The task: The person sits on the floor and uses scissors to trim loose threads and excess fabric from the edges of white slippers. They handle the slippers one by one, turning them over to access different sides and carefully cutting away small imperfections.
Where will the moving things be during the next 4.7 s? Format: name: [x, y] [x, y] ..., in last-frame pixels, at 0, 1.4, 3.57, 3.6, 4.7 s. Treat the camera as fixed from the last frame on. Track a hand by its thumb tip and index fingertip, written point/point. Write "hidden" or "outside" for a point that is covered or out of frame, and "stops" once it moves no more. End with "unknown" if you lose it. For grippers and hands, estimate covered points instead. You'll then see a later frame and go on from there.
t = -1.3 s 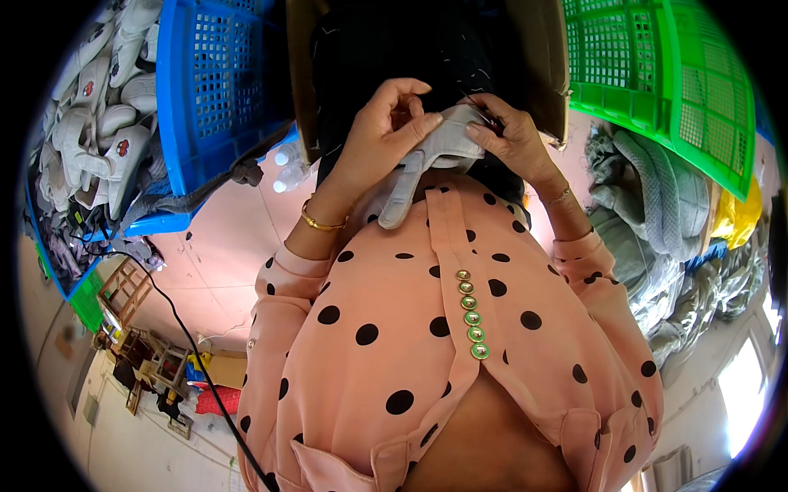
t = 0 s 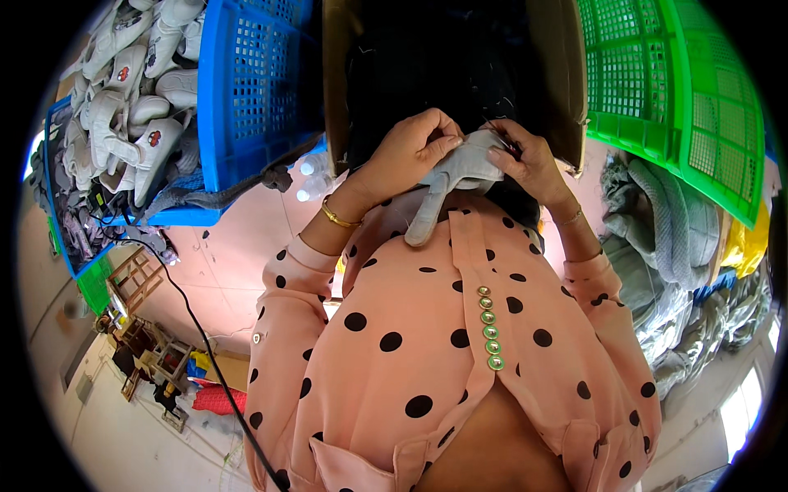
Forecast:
white child's shoe upper with strap and tractor patch: [462, 170] [460, 169] [440, 210] stops
metal thread snips with dark red handles: [502, 138] [502, 141] [471, 166] [470, 167] [456, 184]
left hand: [458, 140]/[450, 139] [471, 135]/[451, 152] [439, 175]/[442, 176] [440, 178]/[443, 178] [429, 178]/[435, 179]
right hand: [486, 153]/[488, 127] [485, 152]/[490, 126] [457, 181]/[457, 173] [456, 183]/[456, 174] [457, 198]/[486, 178]

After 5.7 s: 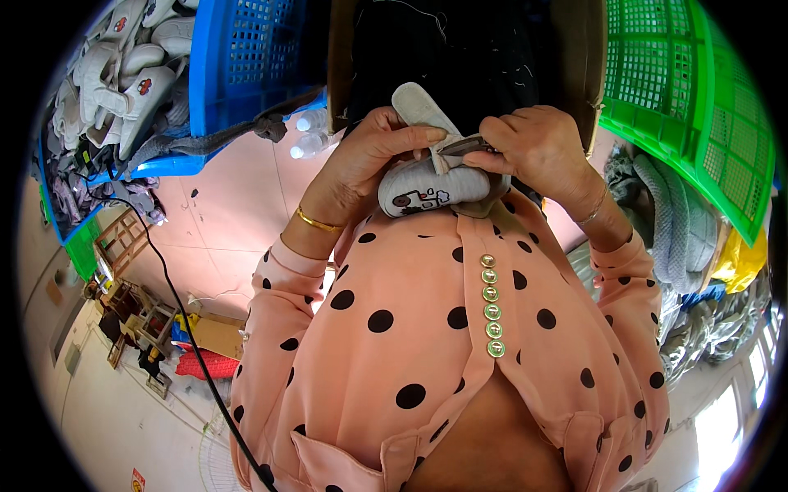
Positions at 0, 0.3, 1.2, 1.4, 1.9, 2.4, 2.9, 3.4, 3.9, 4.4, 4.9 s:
white child's shoe upper with strap and tractor patch: [443, 176] [445, 171] [461, 167] [463, 166] [470, 167] [468, 169] [465, 169] [468, 172] [470, 174] [485, 170] [477, 154]
metal thread snips with dark red handles: [468, 145] [483, 117] [490, 92] [495, 92] [503, 114] [500, 119] [504, 118] [498, 122] [522, 84] [511, 108] [538, 49]
left hand: [437, 134]/[438, 136] [436, 132]/[441, 134] [460, 137]/[468, 132] [460, 130]/[467, 129] [457, 129]/[460, 145] [456, 136]/[463, 144] [452, 135]/[458, 146] [456, 137]/[461, 150] [462, 141]/[469, 149] [474, 142]/[477, 147] [467, 121]/[464, 129]
right hand: [469, 157]/[504, 143] [478, 140]/[491, 129] [468, 112]/[468, 114] [470, 112]/[473, 118] [501, 132]/[546, 125] [499, 138]/[542, 126] [500, 136]/[542, 126] [498, 140]/[540, 128] [503, 119]/[530, 107] [505, 87]/[521, 77] [527, 72]/[537, 60]

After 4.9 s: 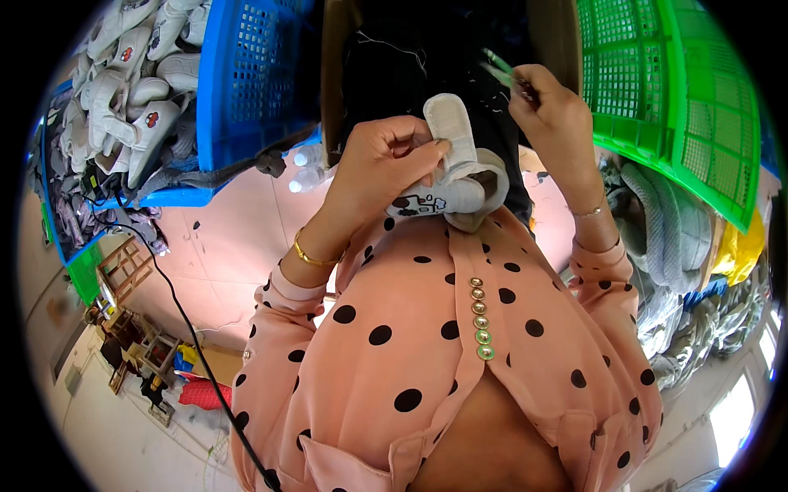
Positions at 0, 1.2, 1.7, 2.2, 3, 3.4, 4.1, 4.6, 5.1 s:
white child's shoe upper with strap and tractor patch: [457, 180] [481, 116] [477, 181] [462, 177] [461, 169] [457, 165] [454, 170] stops
metal thread snips with dark red handles: [507, 76] [577, 63] [503, 99] [498, 110] [498, 125] [494, 110] [497, 129] [488, 132] [488, 121]
left hand: [446, 151]/[444, 158] [478, 127]/[474, 120] [478, 169]/[468, 139] [470, 140]/[471, 142] [463, 124]/[469, 127] [447, 118]/[455, 119] [451, 122]/[452, 128] [448, 123]/[448, 129] [447, 127]/[448, 133]
right hand: [499, 100]/[507, 87] [540, 97]/[511, 83] [483, 123]/[471, 120] [493, 125]/[505, 114] [508, 137]/[537, 131] [478, 116]/[486, 116] [496, 147]/[533, 137] [491, 146]/[528, 138] [490, 134]/[519, 127]

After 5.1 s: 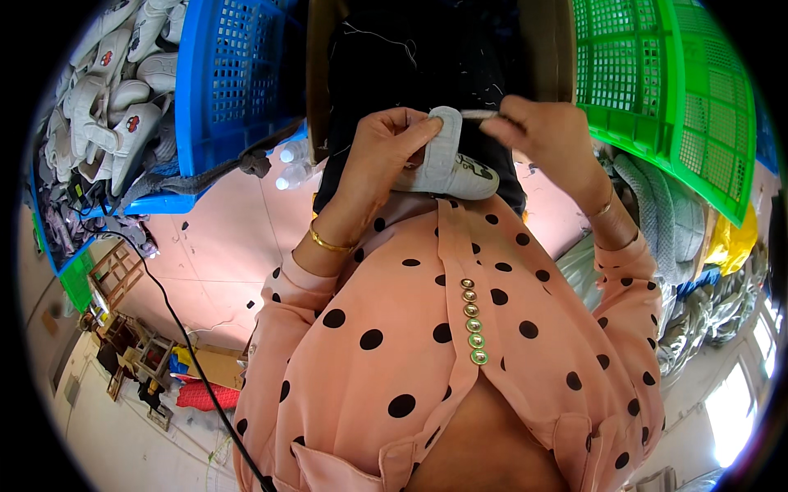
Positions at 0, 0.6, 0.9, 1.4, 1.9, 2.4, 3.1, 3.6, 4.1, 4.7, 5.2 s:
white child's shoe upper with strap and tractor patch: [446, 167] [447, 167] [444, 164] [453, 157] [460, 159] [453, 156] [450, 156] [438, 152] [448, 154] [446, 151] [442, 152]
metal thread snips with dark red handles: [483, 114] [471, 109] [466, 112] [472, 79] [469, 76] [479, 79] [478, 115] [467, 115] [459, 97] [469, 107] [462, 132]
left hand: [439, 121]/[440, 127] [438, 121]/[441, 124] [433, 114]/[436, 114] [433, 138]/[433, 122] [449, 139]/[445, 128] [441, 121]/[434, 120] [435, 113]/[432, 114] [397, 78]/[402, 77] [425, 144]/[430, 133] [420, 125]/[415, 123] [409, 119]/[408, 113]
right hand: [485, 128]/[515, 121] [481, 103]/[492, 90] [450, 126]/[456, 123] [456, 97]/[455, 113] [453, 93]/[458, 113] [468, 89]/[465, 108] [471, 128]/[502, 121] [446, 125]/[454, 131] [449, 114]/[453, 130] [450, 110]/[462, 125] [458, 145]/[494, 139]

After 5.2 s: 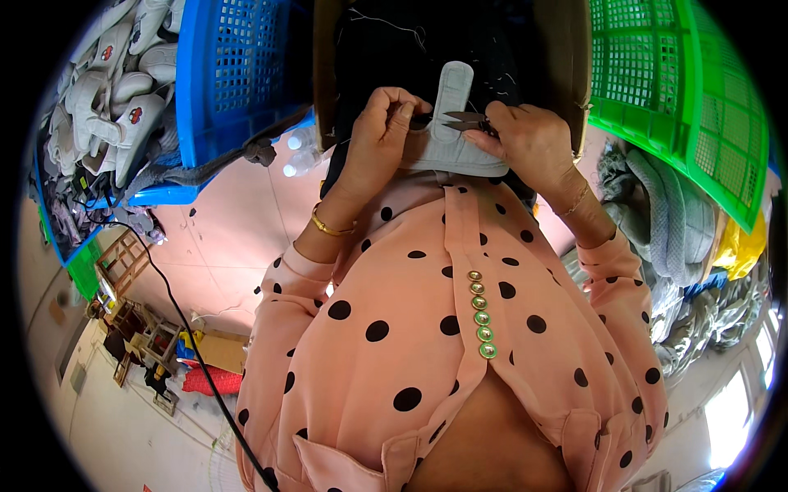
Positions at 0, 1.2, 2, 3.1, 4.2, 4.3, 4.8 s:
white child's shoe upper with strap and tractor patch: [451, 143] [458, 141] [453, 134] [443, 206] [445, 87] [450, 81] [494, 33]
metal thread snips with dark red handles: [472, 122] [476, 71] [533, 47] [523, 101] outside outside outside
left hand: [418, 108]/[416, 102] [451, 133]/[425, 91] [442, 92]/[458, 49] [466, 126]/[496, 119] outside outside outside
right hand: [467, 135]/[505, 130] [467, 78]/[471, 88] [485, 59]/[498, 71] [516, 132]/[598, 138] outside outside outside

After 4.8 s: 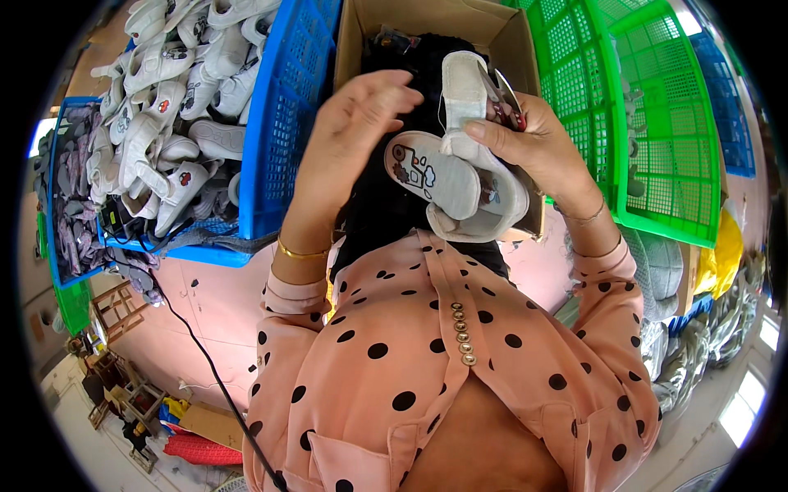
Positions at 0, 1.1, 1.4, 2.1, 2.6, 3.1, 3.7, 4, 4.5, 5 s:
white child's shoe upper with strap and tractor patch: [458, 172] [455, 176] [459, 176] [452, 185] [441, 178] [434, 186] [436, 201] [437, 192] [441, 193] [444, 190]
metal thread snips with dark red handles: [507, 100] [516, 104] [511, 107] [486, 114] [481, 139] [478, 141] [460, 140] [479, 135] [471, 146] [498, 142]
left hand: [390, 92]/[406, 77] [388, 104]/[393, 97] [444, 139]/[437, 132] [452, 144]/[439, 146] [424, 140]/[425, 132] [418, 147]/[422, 136] [414, 149]/[421, 151] [399, 138]/[408, 142] [406, 145]/[415, 144] [409, 143]/[414, 140]
right hand: [467, 128]/[463, 128] [474, 123]/[464, 122] [470, 123]/[463, 123] [456, 123]/[463, 123] [475, 160]/[513, 148] [472, 162]/[515, 156] [450, 160]/[487, 145] [470, 164]/[509, 146] [469, 167]/[515, 160] [476, 165]/[497, 120]

